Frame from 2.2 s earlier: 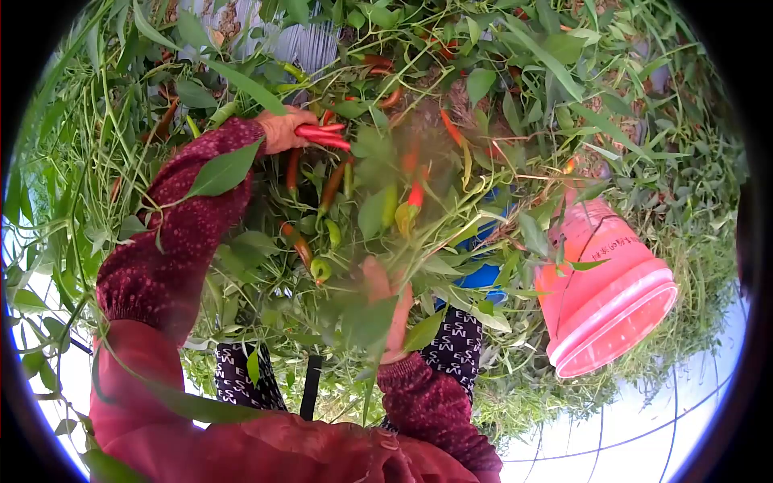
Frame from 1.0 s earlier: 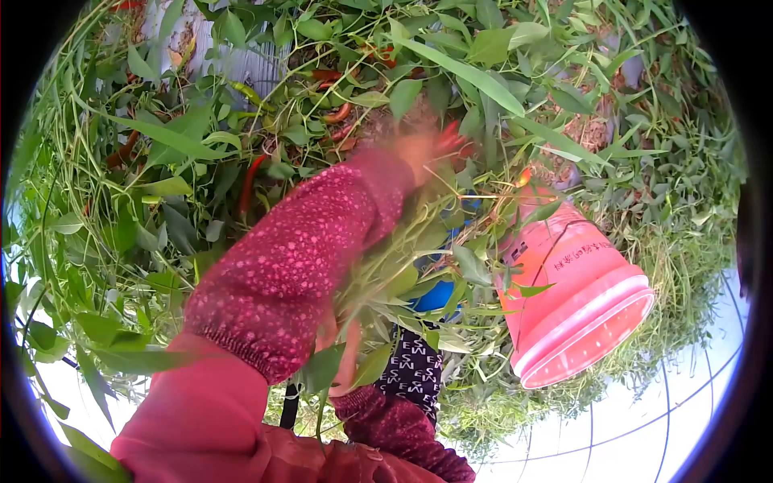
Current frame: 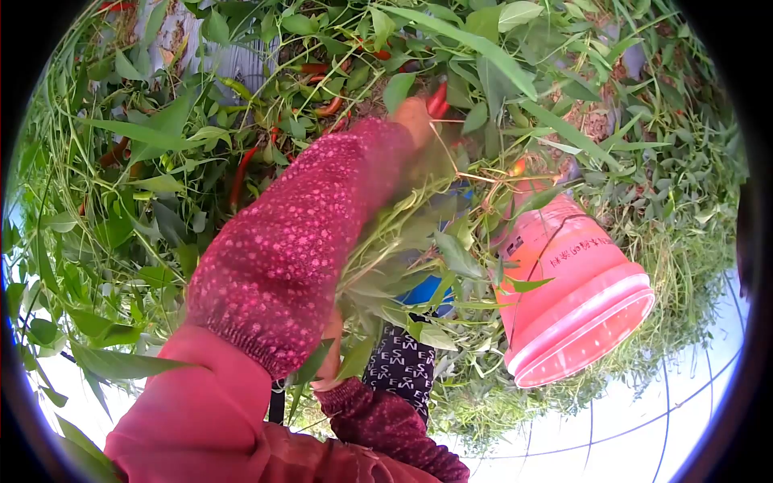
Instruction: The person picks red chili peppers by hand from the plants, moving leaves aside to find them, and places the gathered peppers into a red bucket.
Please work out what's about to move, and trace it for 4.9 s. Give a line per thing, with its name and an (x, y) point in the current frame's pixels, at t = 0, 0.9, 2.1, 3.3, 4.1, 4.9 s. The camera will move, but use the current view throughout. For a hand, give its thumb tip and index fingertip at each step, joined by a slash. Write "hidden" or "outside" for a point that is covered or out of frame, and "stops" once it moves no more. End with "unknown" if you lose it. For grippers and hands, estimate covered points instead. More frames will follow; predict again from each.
bunch of red chili peppers: (437, 101) (401, 104) (314, 84) hidden hidden hidden
leafy chili plant branch: (386, 242) (375, 246) (369, 247) (363, 225) (355, 230) (357, 235)
left hand: (434, 118)/(429, 109) (413, 128)/(412, 118) (331, 83)/(336, 75) (576, 358)/(573, 349) (351, 53)/(349, 53) outside
right hand: (307, 311)/(307, 283) (304, 297)/(304, 275) (297, 282)/(313, 256) (290, 291)/(297, 266) (290, 276)/(300, 259) (290, 281)/(299, 262)

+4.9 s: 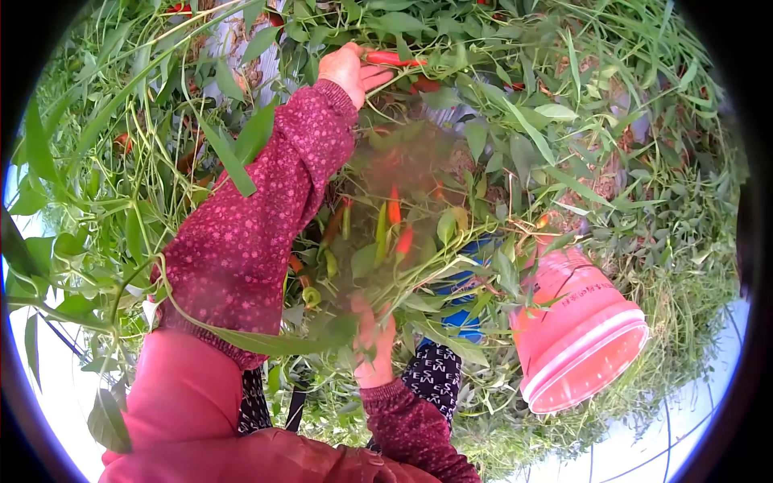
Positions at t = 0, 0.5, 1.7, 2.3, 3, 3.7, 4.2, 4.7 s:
bunch of red chili peppers: (386, 58) (349, 103) hidden (435, 98) (406, 127) (372, 163) hidden hidden
left hand: (365, 48)/(372, 50) (311, 77)/(326, 74) (424, 108)/(423, 87) (433, 130)/(422, 116) (458, 151)/(452, 132) (436, 142)/(446, 139) (426, 181)/(422, 167) (375, 129)/(371, 116)
right hand: (359, 303)/(365, 289) (358, 302)/(361, 291) (372, 302)/(366, 294) (353, 306)/(360, 294) (359, 304)/(365, 287) (361, 312)/(360, 296) (379, 305)/(363, 293) (360, 308)/(369, 292)

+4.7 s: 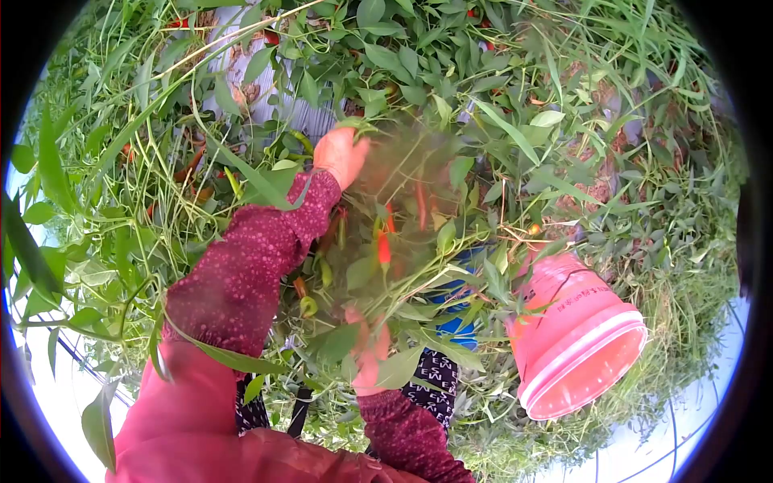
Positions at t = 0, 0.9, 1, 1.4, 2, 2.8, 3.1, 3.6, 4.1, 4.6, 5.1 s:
bunch of red chili peppers: hidden hidden hidden (493, 294) (520, 315) hidden hidden (416, 366) hidden hidden hidden
left hand: (367, 142)/(363, 129) (476, 256)/(481, 230) (482, 261)/(487, 235) (552, 301)/(558, 270) (585, 321)/(588, 287) (553, 305)/(559, 287) (541, 299)/(543, 292) (466, 315)/(480, 253) (151, 240)/(147, 200) (144, 333)/(143, 323) (118, 403)/(112, 382)
right hand: (354, 316)/(363, 300) (357, 315)/(360, 299) (357, 316)/(360, 300) (357, 306)/(363, 288) (361, 287)/(369, 266) (359, 303)/(371, 277) (356, 311)/(371, 282) (355, 343)/(376, 306) (485, 369)/(518, 318) (522, 419)/(521, 408) (621, 414)/(616, 391)

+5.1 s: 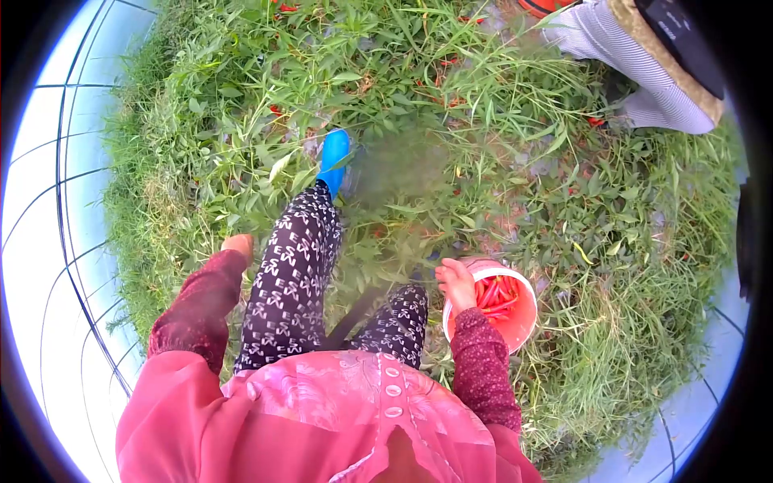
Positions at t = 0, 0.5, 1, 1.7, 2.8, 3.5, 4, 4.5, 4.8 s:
bunch of red chili peppers: hidden (328, 175) (277, 136) (320, 99) (313, 146) (325, 127) (360, 125) (388, 126) (383, 107)
pair of red chili peppers: hidden hidden hidden hidden hidden (269, 117) (237, 118) (235, 87) (362, 96)
left hand: (248, 251)/(247, 246) (344, 149)/(356, 147) (280, 88)/(287, 91) (317, 122)/(322, 120) (271, 114)/(269, 109) (261, 112)/(261, 111) (252, 106)/(250, 110) (260, 88)/(258, 87) (388, 80)/(385, 89)
right hand: (445, 270)/(443, 263) (347, 164)/(358, 157) (273, 122)/(278, 125) (311, 97)/(318, 93) (306, 149)/(311, 141) (318, 128)/(328, 123) (364, 116)/(371, 116) (402, 117)/(405, 116) (384, 108)/(391, 104)

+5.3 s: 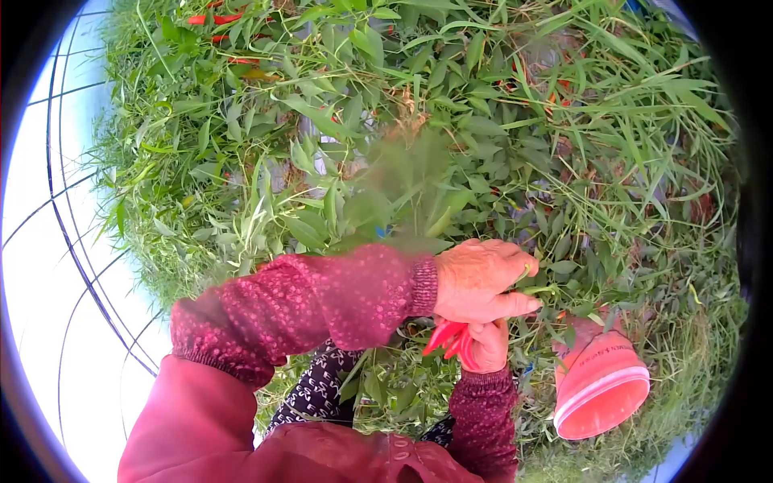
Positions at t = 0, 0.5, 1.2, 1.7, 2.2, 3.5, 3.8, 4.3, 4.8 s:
bunch of red chili peppers: (454, 339) (460, 309) (462, 306) (479, 305) (509, 317) (514, 293) (519, 295) (561, 347) (610, 414)
left hand: (533, 301)/(520, 280) (329, 172)/(332, 167) (340, 155)/(337, 137) (306, 171)/(301, 169) (530, 280)/(524, 273) (423, 218)/(433, 215) (404, 217)/(431, 208) (436, 206)/(461, 183) (529, 167)/(533, 163)
right hand: (474, 321)/(464, 284) (460, 311)/(455, 281) (464, 305)/(457, 276) (488, 303)/(477, 275) (512, 315)/(503, 291) (511, 295)/(500, 284) (520, 295)/(508, 281) (566, 350)/(562, 325) (610, 407)/(619, 409)

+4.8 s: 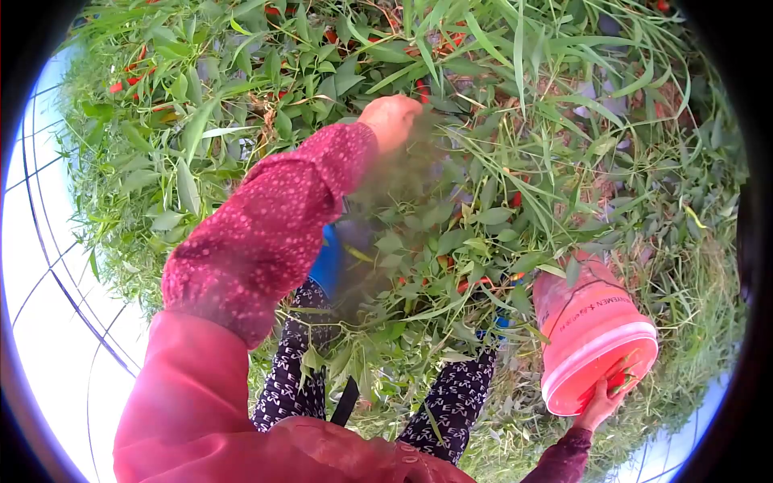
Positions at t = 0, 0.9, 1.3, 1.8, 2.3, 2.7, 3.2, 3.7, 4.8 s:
red chili pepper: (423, 91) (421, 135) (427, 130) (395, 155) (419, 210) (483, 233) (453, 250) (430, 310) (434, 273)
left hand: (410, 117)/(418, 112) (424, 146)/(408, 145) (412, 147)/(406, 136) (424, 168)/(423, 159) (449, 213)/(450, 197) (506, 237)/(504, 220) (487, 254)/(485, 243) (437, 324)/(436, 313) (447, 291)/(447, 289)
right hand: (606, 376)/(622, 376) (457, 286)/(461, 272) (407, 267)/(406, 253) (415, 250)/(413, 240) (470, 235)/(475, 222) (513, 230)/(495, 217) (497, 219)/(481, 215) (533, 219)/(536, 204) (515, 222)/(511, 220)

